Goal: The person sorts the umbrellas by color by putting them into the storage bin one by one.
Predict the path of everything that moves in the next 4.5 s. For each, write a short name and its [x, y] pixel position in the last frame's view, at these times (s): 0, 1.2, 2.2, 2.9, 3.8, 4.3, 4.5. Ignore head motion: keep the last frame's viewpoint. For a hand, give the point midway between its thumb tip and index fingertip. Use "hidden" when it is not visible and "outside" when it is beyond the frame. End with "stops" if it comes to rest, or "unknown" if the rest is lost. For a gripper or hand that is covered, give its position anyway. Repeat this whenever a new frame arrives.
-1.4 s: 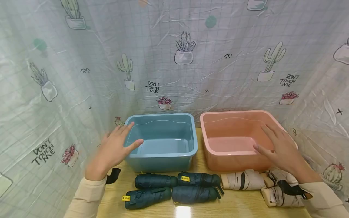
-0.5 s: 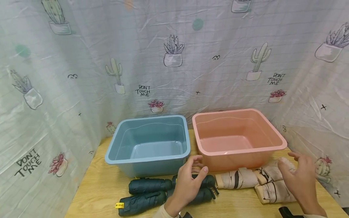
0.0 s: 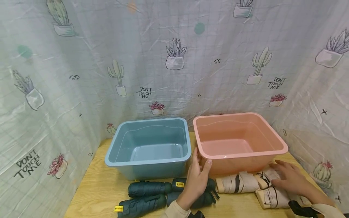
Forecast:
beige folded umbrella: [271, 177] hidden [276, 177] [284, 163] [248, 137] [226, 129] [222, 127]
left hand: [201, 152] [198, 146] stops

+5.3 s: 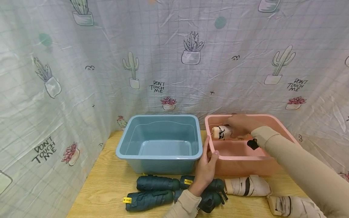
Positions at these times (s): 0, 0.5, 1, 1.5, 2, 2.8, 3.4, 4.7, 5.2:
beige folded umbrella: [230, 135] [225, 138] [229, 143] stops

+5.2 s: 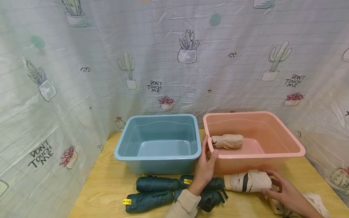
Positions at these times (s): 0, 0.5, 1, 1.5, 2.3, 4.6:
beige folded umbrella with black band: [248, 182] [248, 182] [248, 183] [249, 184] [269, 179] hidden
right hand: [261, 179] [262, 178] [261, 179] [260, 179] [282, 172] unknown

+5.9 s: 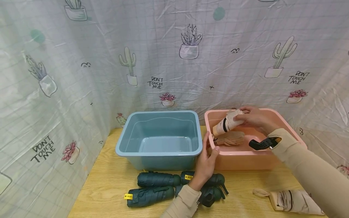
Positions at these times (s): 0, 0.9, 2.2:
right hand: [234, 115] [237, 120] [295, 124]

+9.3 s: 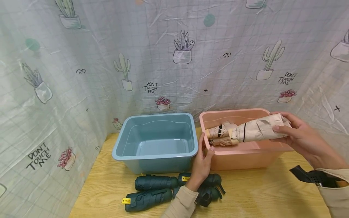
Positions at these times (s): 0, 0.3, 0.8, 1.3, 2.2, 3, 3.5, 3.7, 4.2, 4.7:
beige folded umbrella with thin stripe: [260, 129] [251, 124] [236, 119] [224, 121] [223, 123] [224, 126] stops
left hand: [207, 140] [207, 140] [208, 140] [208, 140] [208, 140] [207, 140] [208, 140] [208, 140] [206, 141] [205, 157]
right hand: [271, 120] [264, 116] [243, 111] [232, 110] [232, 115] [238, 113] [238, 119] [240, 122] [243, 132] [244, 147]

